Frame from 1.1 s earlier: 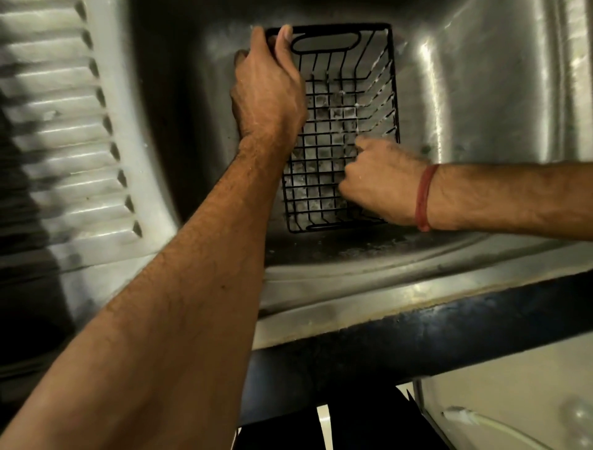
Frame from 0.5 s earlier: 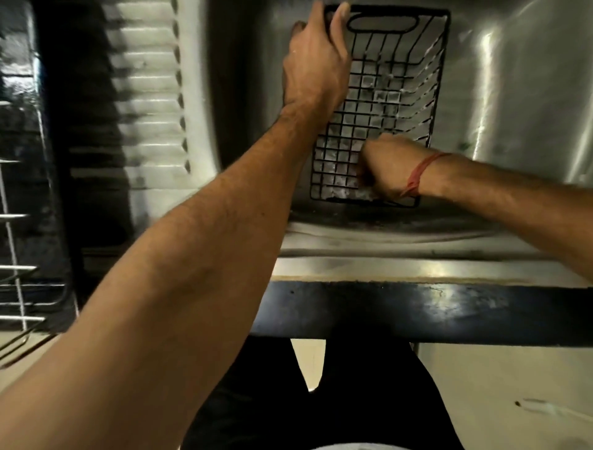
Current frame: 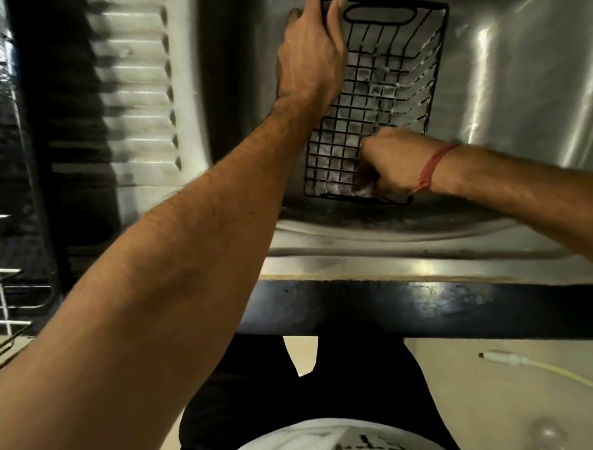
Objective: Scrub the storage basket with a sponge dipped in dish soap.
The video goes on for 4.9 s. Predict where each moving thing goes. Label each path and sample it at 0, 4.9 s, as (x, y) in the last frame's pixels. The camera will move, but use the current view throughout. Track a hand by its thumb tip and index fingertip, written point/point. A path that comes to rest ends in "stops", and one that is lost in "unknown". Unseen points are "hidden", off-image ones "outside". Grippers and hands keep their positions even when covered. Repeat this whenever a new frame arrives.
left hand: (330, 10)/(321, 7) (326, 99)/(320, 36)
right hand: (372, 188)/(366, 171) (403, 49)/(409, 48)

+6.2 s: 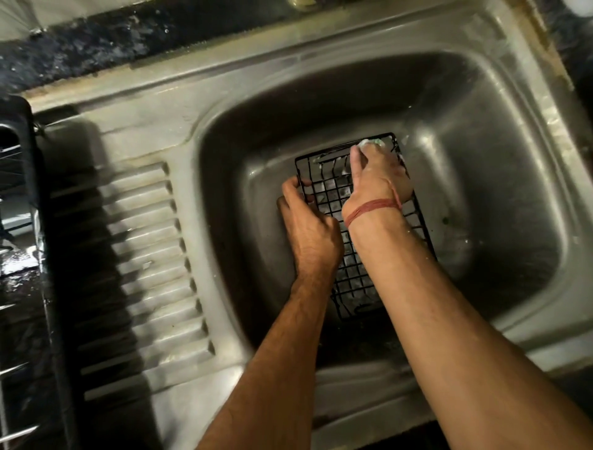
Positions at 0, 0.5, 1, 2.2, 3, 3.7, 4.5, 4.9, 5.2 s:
black wire storage basket: (365, 223) (365, 222) (365, 222) (368, 222) (360, 221) (363, 211) (363, 209) (365, 218) (363, 210)
small green soapy sponge: (372, 146) (364, 148) (357, 162) (356, 167) (360, 158) (310, 171) (305, 195) (311, 198) (314, 236)
left hand: (322, 221)/(304, 181) (326, 214)/(304, 180) (323, 223)/(299, 182) (323, 224)/(302, 184) (314, 203)/(297, 181) (292, 186)/(299, 190) (294, 186)/(302, 193) stops
right hand: (359, 146)/(367, 149) (357, 149)/(369, 138) (360, 166)/(354, 168) (353, 169)/(357, 170) (362, 159)/(356, 156) (308, 175)/(309, 165) (307, 197)/(303, 188) (314, 199)/(308, 190) (310, 250)/(308, 230)

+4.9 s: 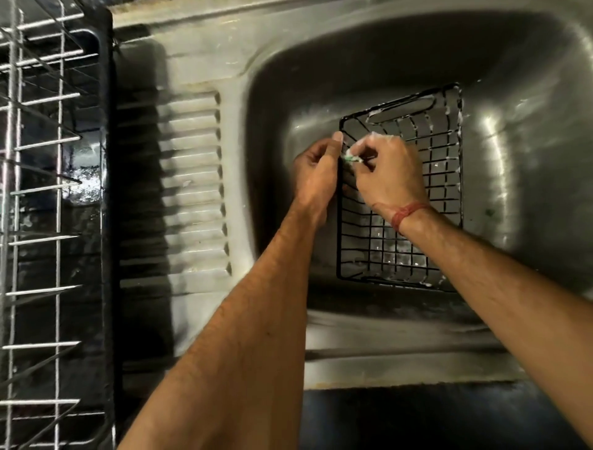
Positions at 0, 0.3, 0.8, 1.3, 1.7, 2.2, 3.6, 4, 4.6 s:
black wire storage basket: (401, 190) (401, 182) (404, 178) (402, 175) (401, 176) (401, 181) (398, 187) (400, 196) (401, 201)
small green soapy sponge: (350, 159) (345, 196) (347, 191) (351, 224) (354, 222) (348, 225) (353, 143) (365, 187) (361, 179)
right hand: (352, 161)/(348, 150) (338, 209)/(340, 189) (350, 194)/(346, 186) (355, 229)/(349, 227) (351, 224)/(351, 220) (351, 225)/(348, 222) (346, 138)/(353, 139) (371, 197)/(372, 183) (369, 185)/(368, 174)

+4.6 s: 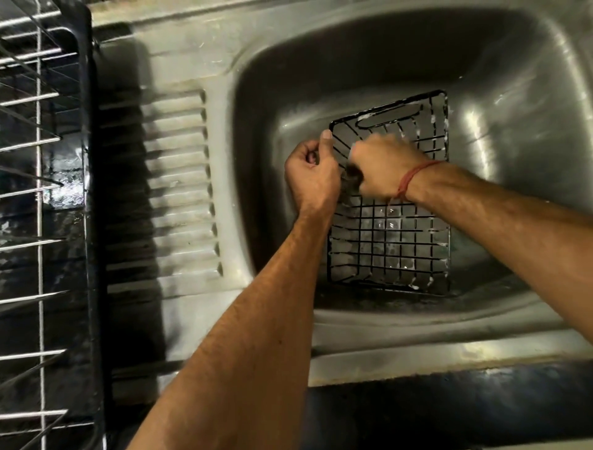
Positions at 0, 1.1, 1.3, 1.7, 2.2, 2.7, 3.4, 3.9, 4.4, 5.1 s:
black wire storage basket: (390, 197) (391, 192) (395, 193) (387, 198) (387, 200) (400, 190) (402, 142) (356, 142) (368, 144) (371, 142)
small green soapy sponge: (350, 176) (353, 152) (353, 148) (379, 125) (355, 158) (363, 204) (440, 128) (447, 115) (400, 141) (403, 139)
left hand: (325, 137)/(331, 153) (324, 133)/(331, 152) (325, 133)/(330, 152) (323, 138)/(329, 156) (321, 139)/(332, 155) (338, 141)/(347, 158) (432, 221)/(362, 177) (388, 234)/(306, 176) (377, 233)/(301, 176) (386, 229)/(305, 174)
right hand: (358, 182)/(356, 171) (372, 195)/(365, 189) (350, 146)/(353, 148) (327, 148)/(376, 105) (351, 154)/(351, 150) (362, 209)/(348, 203) (428, 140)/(441, 122) (450, 120)/(444, 109) (412, 140)/(397, 135) (406, 138)/(400, 135)

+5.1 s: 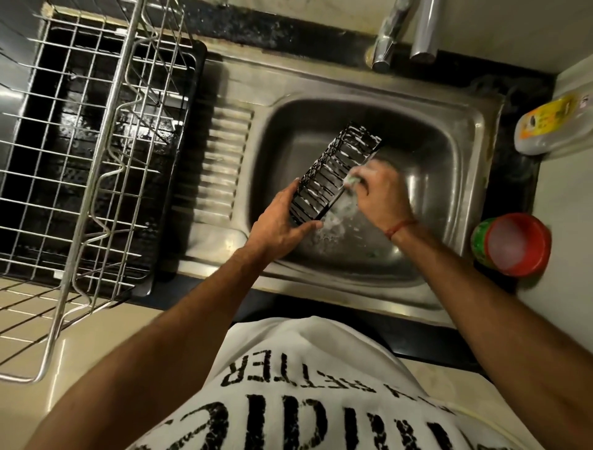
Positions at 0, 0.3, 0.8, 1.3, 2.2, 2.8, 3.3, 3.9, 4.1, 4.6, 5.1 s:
small green soapy sponge: (351, 181) (356, 182) (330, 196) (330, 210) (328, 187) (362, 136) (368, 163) (366, 130) (336, 169) (306, 182) (318, 207)
left hand: (324, 223)/(295, 179) (325, 228)/(296, 180) (329, 226)/(305, 188) (329, 230)/(306, 192) (328, 229)/(309, 194) (330, 229)/(311, 193) (332, 229)/(309, 191) (330, 229)/(307, 193) (332, 227)/(307, 191) (324, 230)/(302, 204) (333, 226)/(307, 199)
right hand: (352, 181)/(351, 178) (354, 183)/(354, 179) (334, 196)/(330, 188) (337, 213)/(329, 205) (331, 189)/(328, 182) (367, 135)/(364, 130) (370, 163)/(370, 157) (364, 123)/(368, 127) (337, 170)/(335, 164) (308, 181)/(306, 174) (323, 205)/(321, 196)

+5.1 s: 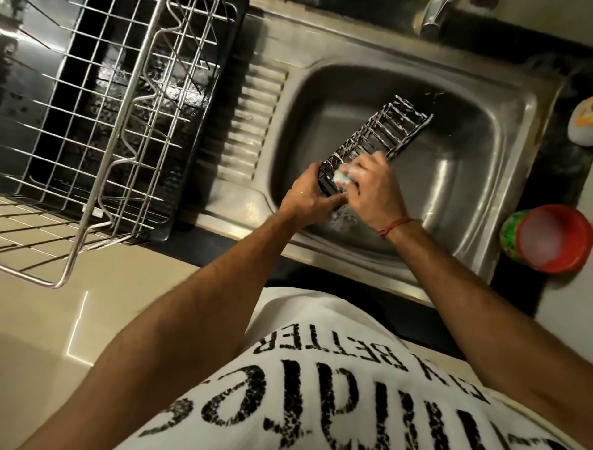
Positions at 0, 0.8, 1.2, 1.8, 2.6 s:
small green soapy sponge: (342, 177) (347, 183) (369, 166) (391, 146) (369, 174)
right hand: (347, 176)/(346, 167) (349, 180)/(347, 171) (378, 165)/(372, 156) (398, 146)/(396, 138) (374, 173)/(365, 166)

